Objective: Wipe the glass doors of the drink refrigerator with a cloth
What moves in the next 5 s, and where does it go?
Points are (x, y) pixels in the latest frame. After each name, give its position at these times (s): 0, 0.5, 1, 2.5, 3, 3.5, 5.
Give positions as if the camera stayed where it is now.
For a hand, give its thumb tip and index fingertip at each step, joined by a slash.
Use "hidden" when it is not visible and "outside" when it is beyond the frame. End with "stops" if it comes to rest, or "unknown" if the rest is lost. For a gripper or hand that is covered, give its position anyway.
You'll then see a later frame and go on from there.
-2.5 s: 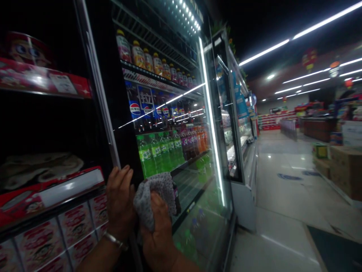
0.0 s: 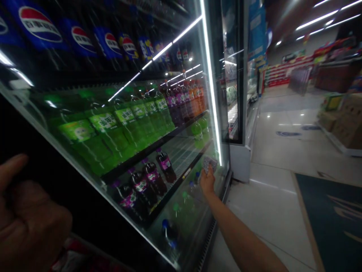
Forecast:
gray dotted cleaning cloth: (209, 165) (177, 190) (104, 265) hidden (197, 198) (163, 190) (146, 31)
right hand: (203, 169)/(206, 164) (165, 210)/(169, 191) outside unknown

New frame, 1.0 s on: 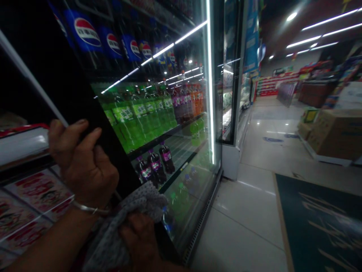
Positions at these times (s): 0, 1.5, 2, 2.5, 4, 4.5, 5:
gray dotted cleaning cloth: (129, 219) hidden (193, 187) (170, 172) (170, 47) (205, 104) (201, 86)

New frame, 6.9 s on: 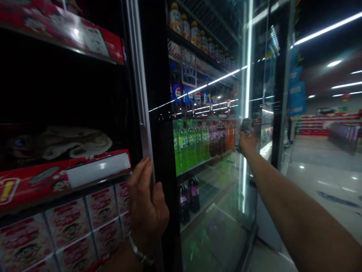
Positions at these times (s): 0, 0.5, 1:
gray dotted cleaning cloth: (245, 131) (246, 172) hidden
right hand: (242, 133)/(243, 131) (242, 171)/(242, 170) unknown

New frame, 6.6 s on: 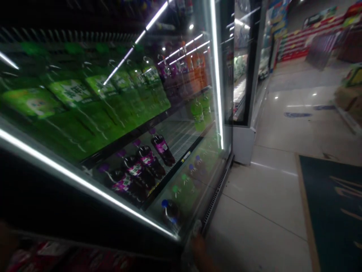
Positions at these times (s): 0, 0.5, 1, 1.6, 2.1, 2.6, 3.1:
gray dotted cleaning cloth: (193, 239) (185, 225) (172, 203) (129, 262) outside hidden hidden

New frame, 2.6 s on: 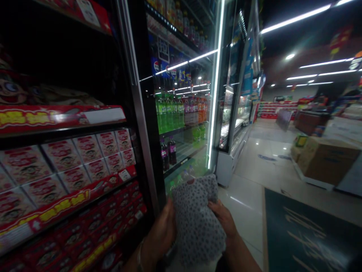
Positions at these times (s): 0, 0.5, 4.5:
gray dotted cleaning cloth: (196, 221) (186, 219) (183, 219)
left hand: (173, 196)/(187, 196) (177, 213)/(178, 202) (172, 221)/(182, 210)
right hand: (207, 200)/(202, 194) (202, 209)/(198, 201) (192, 206)/(190, 206)

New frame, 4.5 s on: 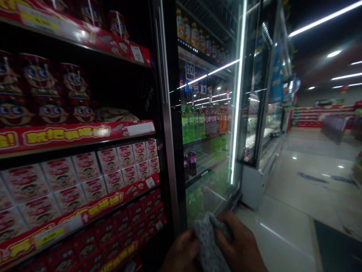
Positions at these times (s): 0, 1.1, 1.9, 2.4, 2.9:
gray dotted cleaning cloth: (209, 240) (201, 269) (216, 265) (210, 257) (242, 214)
left hand: (199, 240)/(208, 229) (192, 222)/(196, 223) (204, 263)/(204, 251) (202, 245)/(198, 236) (173, 219)/(169, 218)
right hand: (219, 227)/(216, 226) (217, 222)/(212, 205) (218, 238)/(211, 230) (224, 246)/(215, 241) (246, 205)/(243, 207)

